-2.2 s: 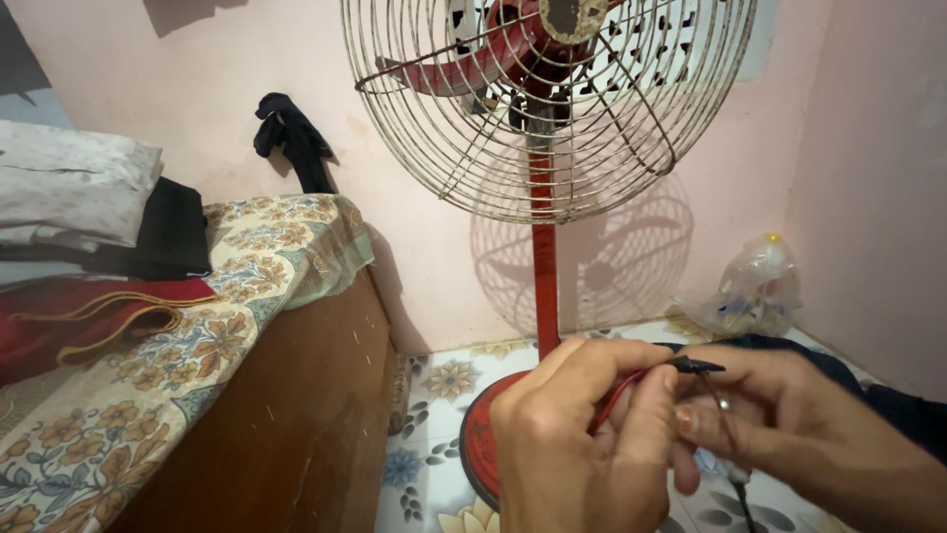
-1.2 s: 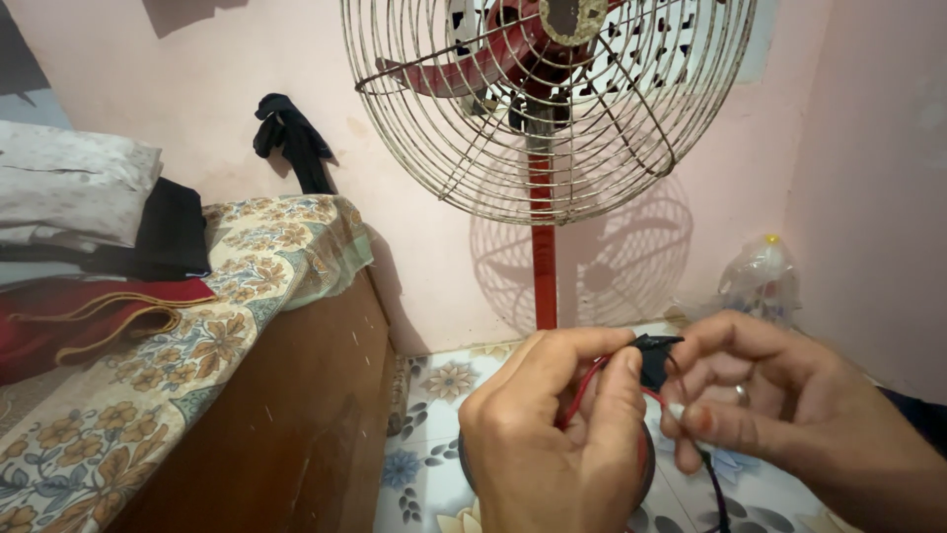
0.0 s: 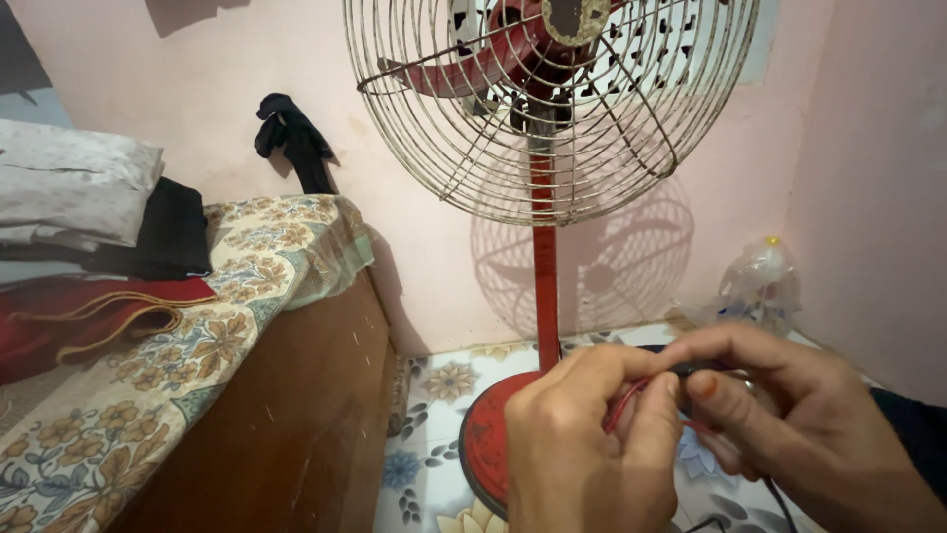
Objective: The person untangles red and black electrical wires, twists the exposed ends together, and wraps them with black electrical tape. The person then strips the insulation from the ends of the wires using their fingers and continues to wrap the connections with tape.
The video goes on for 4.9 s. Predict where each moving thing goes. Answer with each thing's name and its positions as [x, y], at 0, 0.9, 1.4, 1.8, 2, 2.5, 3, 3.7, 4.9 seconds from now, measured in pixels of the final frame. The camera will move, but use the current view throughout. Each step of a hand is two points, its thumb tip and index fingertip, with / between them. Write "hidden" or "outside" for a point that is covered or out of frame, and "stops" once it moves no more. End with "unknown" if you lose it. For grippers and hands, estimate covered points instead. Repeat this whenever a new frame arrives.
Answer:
left hand: [665, 379]/[658, 365] [673, 393]/[657, 384] [669, 386]/[657, 390] [661, 387]/[650, 394] [662, 386]/[652, 392] [667, 389]/[654, 383] [663, 381]/[645, 375] [669, 385]/[657, 367] [669, 389]/[664, 377]
right hand: [701, 384]/[687, 365] [720, 380]/[702, 369] [709, 397]/[699, 373] [703, 403]/[698, 349] [715, 392]/[714, 361] [713, 386]/[715, 363] [713, 397]/[713, 367] [697, 410]/[700, 365] [691, 403]/[685, 365]

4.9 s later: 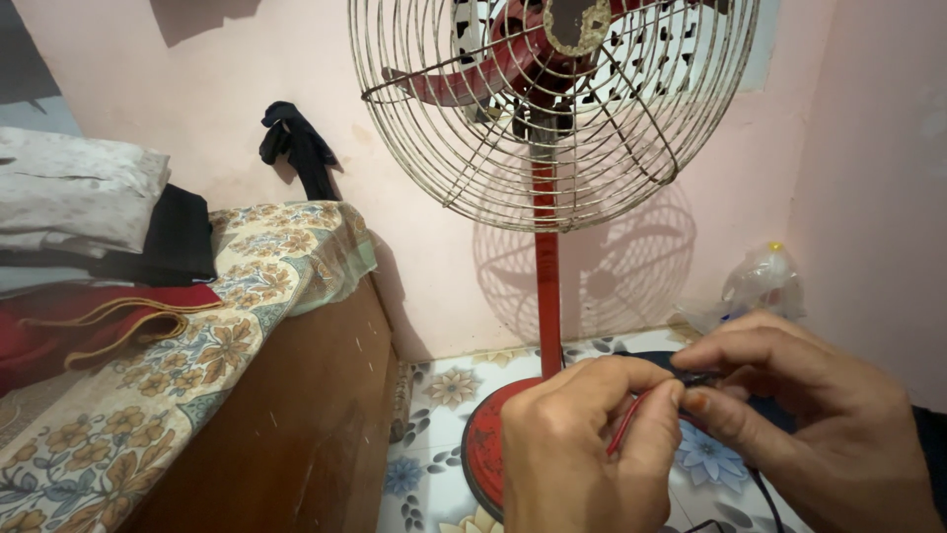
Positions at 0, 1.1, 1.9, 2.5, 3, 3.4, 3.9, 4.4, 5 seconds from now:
red and black taped electrical wires: [684, 382] [687, 390] [708, 404] [690, 388] [700, 396] stops
left hand: [670, 390]/[665, 378] [675, 396]/[670, 382] [703, 413]/[694, 400] [683, 400]/[669, 386] [696, 406]/[681, 395] stops
right hand: [692, 404]/[686, 366] [707, 407]/[696, 379] [739, 389]/[729, 389] [712, 404]/[704, 372] [724, 399]/[705, 395] [716, 382]/[704, 396] [755, 348]/[713, 370] [763, 362]/[762, 345] [730, 389]/[751, 309]

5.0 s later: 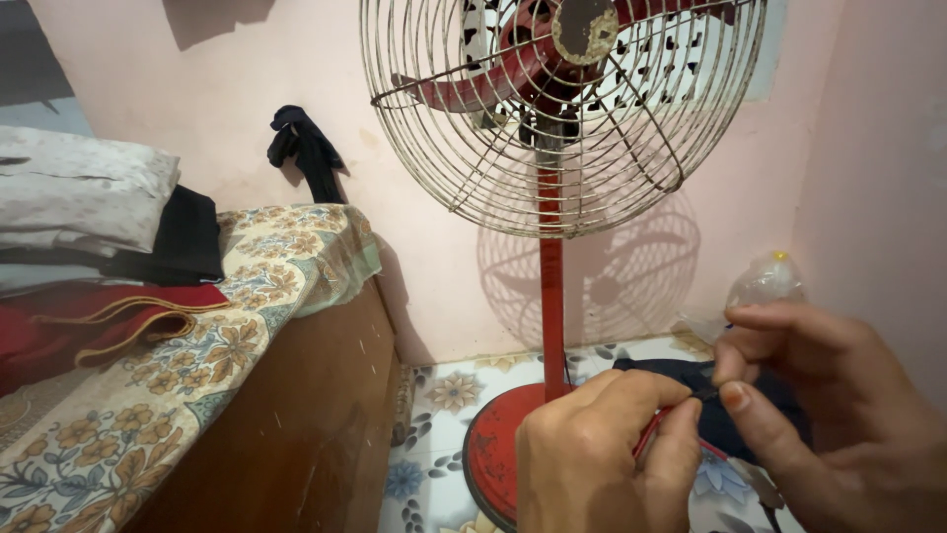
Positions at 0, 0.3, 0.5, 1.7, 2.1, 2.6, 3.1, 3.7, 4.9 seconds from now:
red and black taped electrical wires: [704, 398] [711, 404] [710, 402] [701, 399] [705, 399] [704, 396] [701, 389] [709, 402] [712, 416]
left hand: [693, 410]/[678, 397] [699, 413]/[688, 400] [699, 411]/[687, 398] [690, 409]/[677, 398] [696, 407]/[680, 396] [703, 411]/[690, 396] [697, 403]/[687, 371] [699, 410]/[690, 401] [705, 422]/[695, 423]
right hand: [732, 393]/[753, 315] [735, 382]/[715, 327] [751, 364]/[721, 333] [710, 414]/[774, 333] [736, 418]/[783, 306] [719, 410]/[719, 384] [730, 398]/[727, 369] [718, 410]/[717, 387] [724, 414]/[723, 413]

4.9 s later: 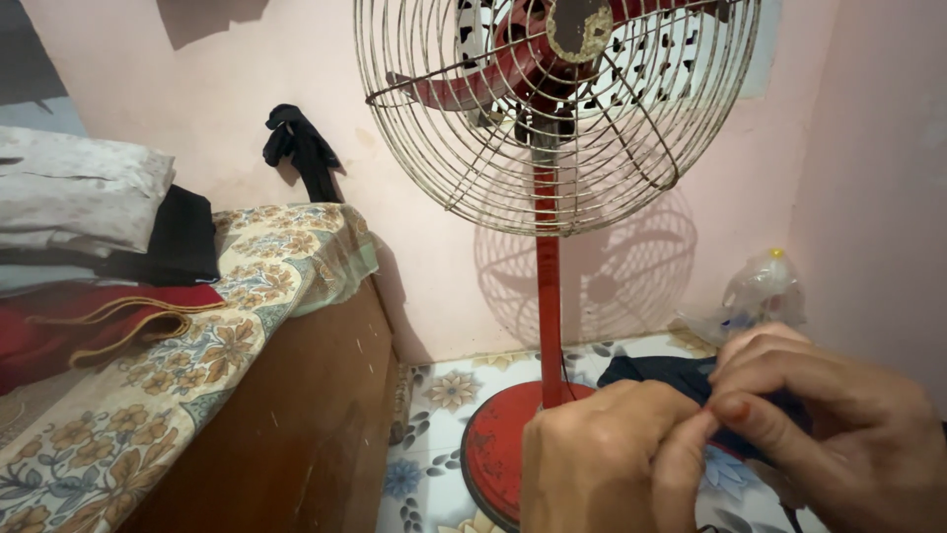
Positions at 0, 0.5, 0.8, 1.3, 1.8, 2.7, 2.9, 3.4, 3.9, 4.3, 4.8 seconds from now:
red and black taped electrical wires: [710, 412] [716, 410] [705, 401] [716, 423] [707, 385] [697, 398] [690, 381] [698, 401] [708, 411] [689, 379] [701, 377]
left hand: [703, 416]/[693, 417] [701, 414]/[691, 406] [694, 408]/[684, 413] [713, 436]/[699, 438] [681, 403]/[671, 394] [680, 410]/[677, 404] [667, 398]/[658, 396] [696, 430]/[683, 409] [692, 443]/[688, 429] [667, 401]/[660, 398] [684, 407]/[674, 393]
right hand: [723, 410]/[722, 409] [762, 365]/[713, 396] [725, 386]/[728, 412] [733, 392]/[729, 433] [758, 372]/[726, 382] [719, 402]/[707, 382] [710, 418]/[706, 344] [730, 398]/[726, 379] [728, 394]/[718, 348] [746, 379]/[723, 334] [744, 381]/[714, 393]

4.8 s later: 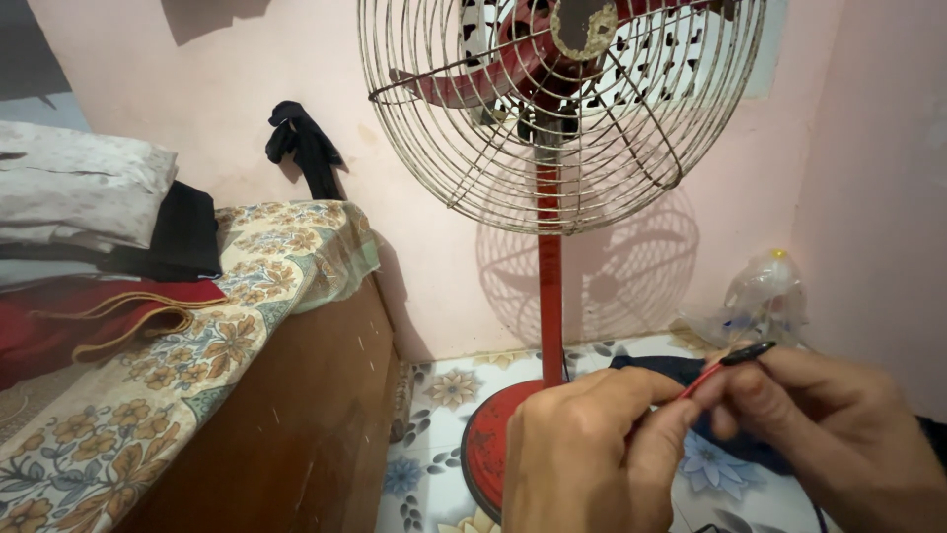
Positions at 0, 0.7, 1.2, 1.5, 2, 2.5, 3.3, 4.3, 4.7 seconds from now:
red and black taped electrical wires: [704, 378] [718, 361] [700, 344] [690, 345] [699, 318] [725, 328] [731, 335] [555, 301] [533, 298]
left hand: [688, 408]/[677, 394] [640, 391]/[627, 388] [626, 379]/[611, 377] [609, 365]/[599, 362] [604, 348]/[594, 347] [633, 372]/[629, 382] [652, 362]/[659, 389] [437, 310]/[441, 300] [407, 308]/[407, 297]
right hand: [747, 381]/[717, 393] [856, 328]/[787, 365] [803, 324]/[748, 325] [733, 362]/[718, 317] [801, 342]/[783, 285] [868, 318]/[842, 270] [855, 322]/[846, 272] [713, 362]/[696, 364] [729, 334]/[700, 354]

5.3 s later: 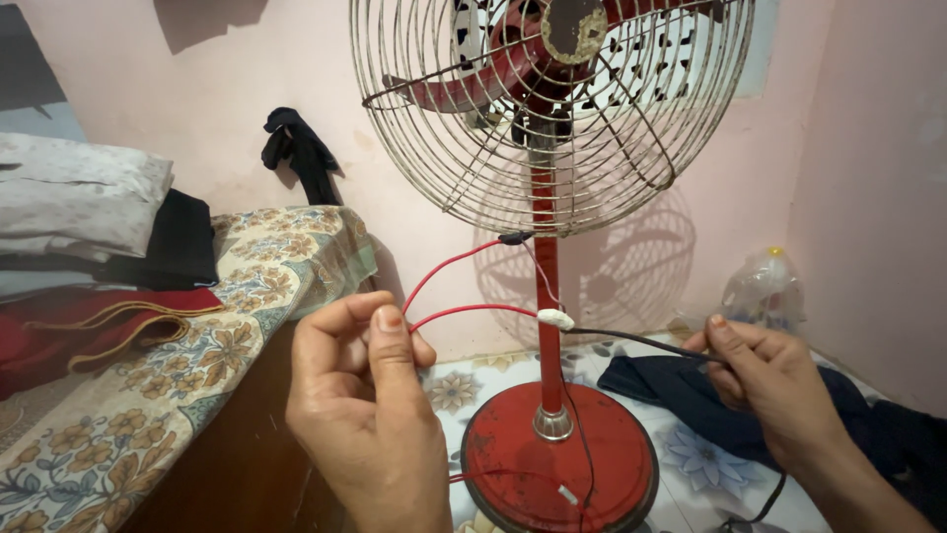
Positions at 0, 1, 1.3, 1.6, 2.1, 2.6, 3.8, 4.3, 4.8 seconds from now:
red and black taped electrical wires: [521, 303] [575, 316] [643, 348] [680, 358] [703, 372] [700, 343] [671, 386] [694, 413] [690, 401]
left hand: [389, 310]/[387, 300] [471, 322]/[474, 312] [547, 338]/[551, 327] [597, 360]/[596, 351] [661, 400]/[642, 440] [620, 377]/[600, 421] [645, 404]/[614, 430] [670, 412]/[640, 453] [666, 395]/[634, 443]
right hand: [718, 324]/[691, 351] [710, 316]/[656, 347] [763, 320]/[641, 356] [737, 340]/[652, 363] [752, 342]/[693, 367] [782, 303]/[741, 330] [710, 373]/[666, 335] [672, 434]/[662, 431] [710, 399]/[706, 419]

